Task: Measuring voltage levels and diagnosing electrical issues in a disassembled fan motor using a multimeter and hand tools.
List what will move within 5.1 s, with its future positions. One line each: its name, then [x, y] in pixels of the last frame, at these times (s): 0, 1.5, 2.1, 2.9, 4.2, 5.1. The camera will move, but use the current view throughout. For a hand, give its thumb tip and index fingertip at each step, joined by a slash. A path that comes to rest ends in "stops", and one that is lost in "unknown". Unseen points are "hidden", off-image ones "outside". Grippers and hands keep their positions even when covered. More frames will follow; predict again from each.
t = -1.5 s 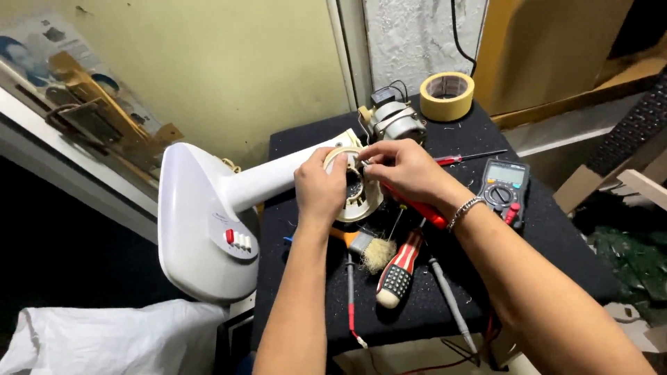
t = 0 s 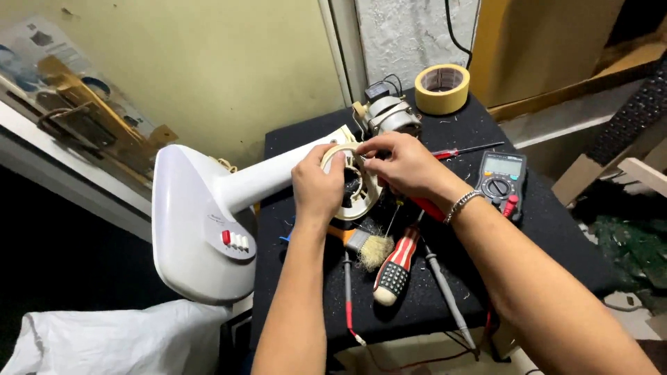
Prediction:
right hand: [367, 162]/[358, 155] [364, 173]/[356, 168] [364, 176]/[356, 173] [366, 170]/[358, 163] [362, 170]/[353, 163] [367, 170]/[359, 163]

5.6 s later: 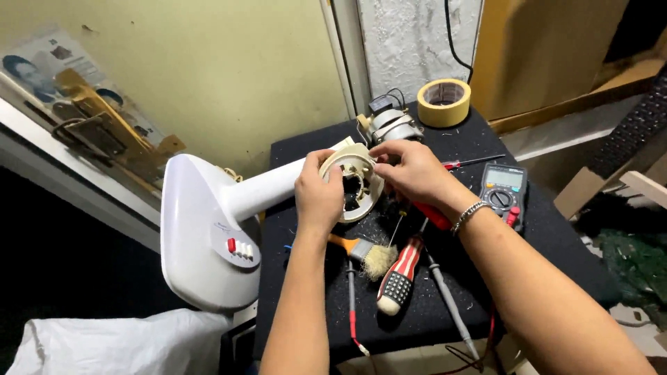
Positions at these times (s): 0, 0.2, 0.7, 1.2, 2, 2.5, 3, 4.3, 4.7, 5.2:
round cream plastic motor cover: [350, 184] [349, 187] [354, 194] [352, 198] stops
left hand: [333, 165]/[334, 155] [340, 165]/[337, 156] [343, 161]/[344, 171] [344, 165]/[345, 173] [342, 167]/[345, 174] [342, 170]/[343, 171] stops
right hand: [377, 167]/[369, 157] [372, 177]/[364, 169] [374, 179]/[366, 175] [370, 182]/[361, 174] [371, 190]/[361, 180] [370, 193]/[363, 188] [369, 196]/[361, 191] [368, 189]/[357, 183] [366, 184]/[354, 177] [363, 182]/[350, 174]

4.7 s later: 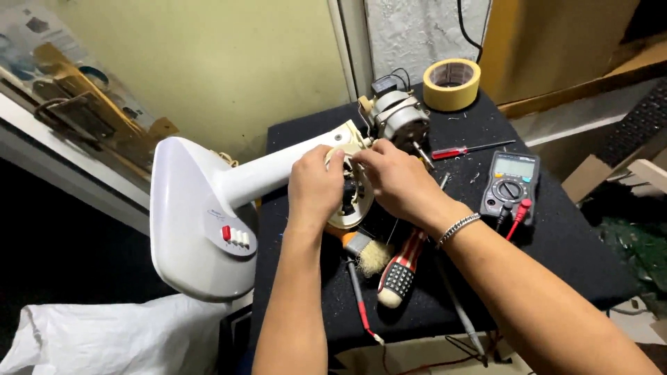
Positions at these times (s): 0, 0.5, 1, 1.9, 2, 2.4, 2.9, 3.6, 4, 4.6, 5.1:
round cream plastic motor cover: [347, 186] [347, 186] [348, 185] [353, 178] [353, 178] [353, 177] [355, 176] [355, 177] [351, 160] [339, 184] [340, 185]
left hand: [336, 152]/[338, 157] [335, 151]/[340, 156] [334, 151]/[339, 157] [340, 143]/[341, 153] [340, 143]/[342, 153] [338, 143]/[340, 153] [343, 143]/[343, 153] [344, 144]/[343, 153] [323, 134]/[335, 146] [332, 155]/[328, 139] [337, 154]/[337, 137]
right hand: [367, 171]/[354, 162] [364, 168]/[350, 159] [365, 171]/[352, 161] [376, 157]/[364, 153] [377, 157]/[364, 154] [377, 157]/[362, 152] [379, 157]/[365, 157] [377, 162]/[367, 160] [393, 124]/[392, 99] [368, 162]/[362, 152] [365, 161]/[360, 163]

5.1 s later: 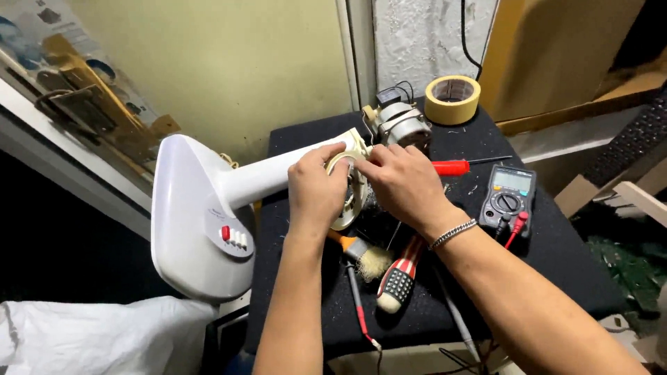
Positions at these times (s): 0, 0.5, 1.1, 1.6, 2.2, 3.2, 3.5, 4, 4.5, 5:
round cream plastic motor cover: [345, 191] [347, 191] [347, 189] [346, 189] [349, 189] [349, 192] [350, 176] [355, 169] [351, 168] [349, 175]
red utility knife: [429, 168] [432, 181] [426, 190] [427, 190] [426, 192] hidden hidden hidden [401, 145] [399, 154]
left hand: [344, 160]/[345, 143] [348, 160]/[350, 145] [351, 160]/[354, 145] [351, 160]/[354, 145] [356, 163]/[357, 148] [355, 163]/[355, 149] [345, 156]/[342, 148] [356, 162]/[347, 155] [342, 162]/[331, 147] [333, 147]/[335, 154]
right hand: [370, 169]/[365, 170] [377, 178]/[371, 177] [381, 180]/[377, 178] [381, 181]/[378, 179] [376, 183]/[379, 184] [373, 183]/[373, 184] [394, 140]/[391, 132] [400, 132]/[396, 129] [391, 143]/[404, 130] [382, 148]/[380, 129]

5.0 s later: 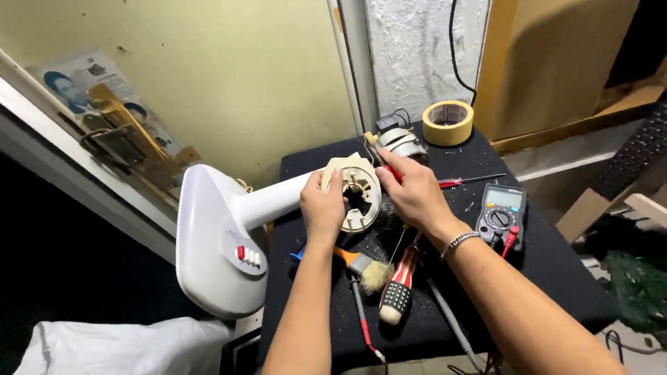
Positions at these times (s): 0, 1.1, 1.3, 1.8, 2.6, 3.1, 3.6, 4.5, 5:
red utility knife: [396, 175] [403, 215] [405, 215] [405, 218] [406, 217] [404, 221] [406, 219] [401, 228] [402, 226]
right hand: [380, 170]/[378, 153] [376, 195]/[365, 182] [376, 195]/[365, 183] [376, 198]/[364, 184] [376, 197]/[363, 182] [374, 199]/[362, 187] [376, 195]/[364, 184] [371, 202]/[361, 192] [374, 199]/[363, 190]

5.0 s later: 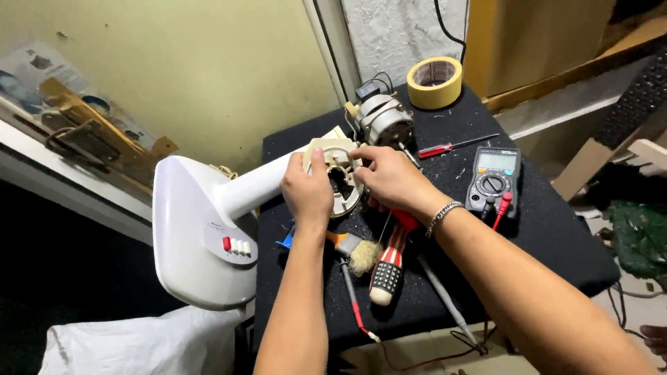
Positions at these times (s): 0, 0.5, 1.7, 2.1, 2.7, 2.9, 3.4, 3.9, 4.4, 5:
round cream plastic motor cover: [336, 178] [337, 172] [347, 173] [348, 180] [342, 178] [344, 178] [339, 152] [334, 170] [325, 169] [329, 184]
red utility knife: [389, 199] [397, 180] [406, 164] [397, 156] [397, 159] [398, 159] [395, 154] [388, 146] [387, 154] [394, 167]
left hand: [315, 148]/[317, 162] [301, 145]/[317, 161] [326, 147]/[328, 149] [328, 154]/[325, 153] [315, 146]/[321, 147] [308, 151]/[317, 146] [318, 145]/[313, 130] [315, 147]/[318, 149] [299, 145]/[301, 144] [307, 153]/[307, 153]
right hand: [356, 174]/[344, 165] [366, 150]/[358, 133] [394, 125]/[386, 123] [378, 127]/[383, 114] [370, 130]/[376, 118] [370, 132]/[375, 122] [362, 134]/[367, 129] [369, 126]/[374, 114] [362, 157]/[359, 142] [369, 176]/[365, 162]

